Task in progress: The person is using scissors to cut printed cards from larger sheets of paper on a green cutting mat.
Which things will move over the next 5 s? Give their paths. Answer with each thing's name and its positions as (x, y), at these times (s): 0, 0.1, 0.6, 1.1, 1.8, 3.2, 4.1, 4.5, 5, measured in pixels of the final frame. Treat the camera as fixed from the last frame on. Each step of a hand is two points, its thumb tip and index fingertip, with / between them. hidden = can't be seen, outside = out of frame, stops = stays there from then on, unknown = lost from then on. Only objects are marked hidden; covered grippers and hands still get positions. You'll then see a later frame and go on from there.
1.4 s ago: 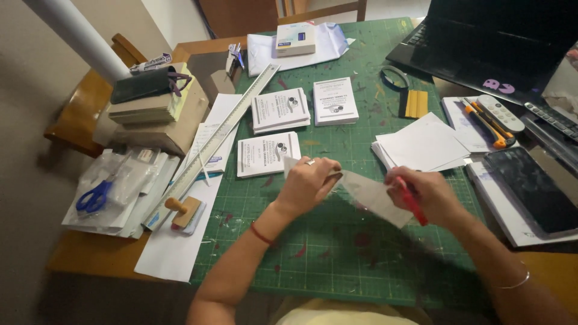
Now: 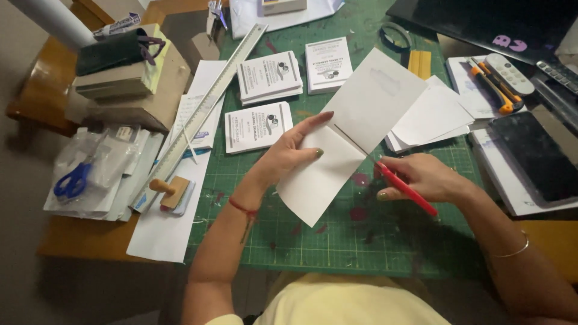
red-handled scissors: (397, 183) (397, 184) (397, 183) (395, 177) (397, 172) (388, 174) (385, 174) (401, 167) (394, 180)
white paper sheet: (339, 149) (339, 150) (339, 150) (340, 150) (339, 147) (331, 182) (324, 193) (315, 157) (324, 142)
left hand: (316, 158)/(328, 111) (316, 159)/(327, 113) (317, 159)/(330, 113) (317, 159)/(331, 112) (320, 140)/(318, 111) (337, 148)/(336, 162) (333, 161)/(328, 169) (308, 127)/(312, 132) (323, 116)/(326, 114)
right hand: (378, 192)/(383, 182) (377, 193)/(383, 183) (375, 193)/(382, 184) (379, 187)/(384, 183) (387, 183)/(386, 180) (378, 185)/(378, 185) (377, 185)/(382, 187) (394, 180)/(390, 175) (387, 190)/(396, 193)

